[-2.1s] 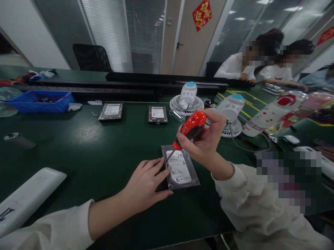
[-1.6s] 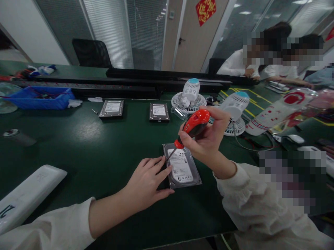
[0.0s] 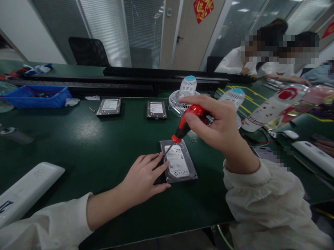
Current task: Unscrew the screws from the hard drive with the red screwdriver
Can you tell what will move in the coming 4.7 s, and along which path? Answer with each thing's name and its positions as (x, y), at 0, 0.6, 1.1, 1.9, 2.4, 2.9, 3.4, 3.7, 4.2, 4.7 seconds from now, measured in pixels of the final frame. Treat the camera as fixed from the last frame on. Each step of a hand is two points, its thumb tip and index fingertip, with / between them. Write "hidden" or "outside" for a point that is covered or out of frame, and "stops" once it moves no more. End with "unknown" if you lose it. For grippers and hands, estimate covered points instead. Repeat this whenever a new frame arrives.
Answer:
right hand: (184, 115)/(177, 102) (179, 120)/(173, 100) (185, 123)/(172, 103) (182, 123)/(178, 109) (178, 121)/(185, 111) (185, 120)/(182, 108) (183, 118)/(184, 111) (184, 120)/(182, 111) (180, 122)/(182, 112) (186, 123)/(182, 112)

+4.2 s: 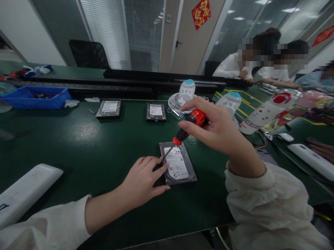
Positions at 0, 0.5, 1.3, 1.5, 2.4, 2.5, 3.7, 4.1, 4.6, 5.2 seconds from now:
right hand: (180, 124)/(181, 115) (186, 126)/(181, 114) (186, 124)/(185, 117) (187, 124)/(186, 115) (186, 119)/(189, 114) (185, 119)/(190, 113) (187, 121)/(190, 115) (185, 120)/(186, 118) (188, 130)/(188, 120) (188, 124)/(187, 116)

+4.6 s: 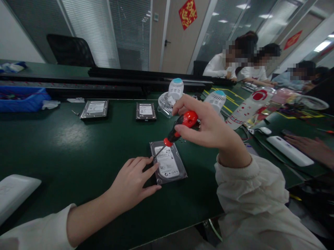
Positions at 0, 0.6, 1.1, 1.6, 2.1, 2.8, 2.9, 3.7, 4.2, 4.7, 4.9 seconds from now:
red and black screwdriver: (177, 131) (174, 127) (176, 128) (175, 127) (175, 127) (175, 126) (174, 124) (175, 126) stops
right hand: (175, 128)/(175, 118) (175, 122)/(174, 113) (174, 123)/(175, 111) (179, 124)/(175, 107) (174, 122)/(173, 101) (174, 118)/(179, 99) (175, 118)/(179, 98) (177, 118)/(176, 102) (177, 122)/(174, 102) (172, 119)/(175, 100) (175, 122)/(176, 100)

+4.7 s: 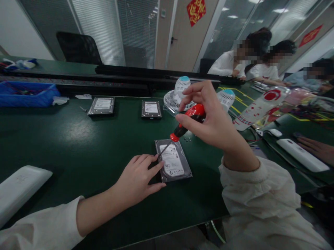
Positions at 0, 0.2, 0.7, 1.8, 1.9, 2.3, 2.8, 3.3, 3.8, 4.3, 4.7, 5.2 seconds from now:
red and black screwdriver: (183, 126) (183, 126) (182, 127) (183, 127) (182, 126) (177, 123) (179, 124) (174, 123) stops
right hand: (180, 117)/(184, 97) (183, 121)/(185, 98) (181, 122)/(182, 100) (181, 123)/(185, 97) (183, 125)/(185, 97) (179, 122)/(185, 98) (179, 122)/(182, 101) (175, 122)/(184, 98) (172, 119)/(181, 100) (174, 116)/(178, 101) (176, 115)/(179, 98) (176, 116)/(177, 100)

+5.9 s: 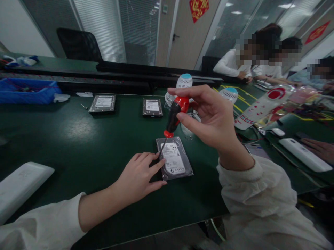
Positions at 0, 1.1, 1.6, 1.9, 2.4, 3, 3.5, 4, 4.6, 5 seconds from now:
red and black screwdriver: (174, 120) (177, 121) (181, 122) (180, 123) (182, 124) (182, 125) (182, 125) (175, 122) stops
right hand: (177, 118)/(174, 94) (181, 114)/(172, 92) (185, 114)/(170, 94) (185, 116)/(168, 91) (185, 120)/(168, 89) (183, 120)/(169, 91) (182, 123)/(180, 87) (175, 121)/(185, 99) (180, 115)/(177, 97) (181, 114)/(175, 96)

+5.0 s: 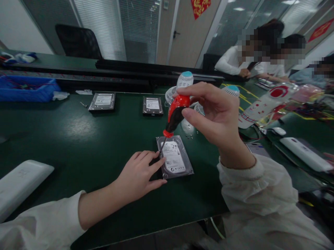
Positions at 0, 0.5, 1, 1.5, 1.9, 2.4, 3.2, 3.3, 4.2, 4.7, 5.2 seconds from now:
right hand: (182, 111)/(176, 93) (179, 113)/(176, 94) (177, 114)/(174, 92) (181, 113)/(174, 93) (181, 111)/(173, 93) (181, 114)/(180, 76) (178, 115)/(169, 87) (182, 114)/(168, 88) (186, 118)/(168, 96) (180, 119)/(168, 95) (178, 117)/(169, 97)

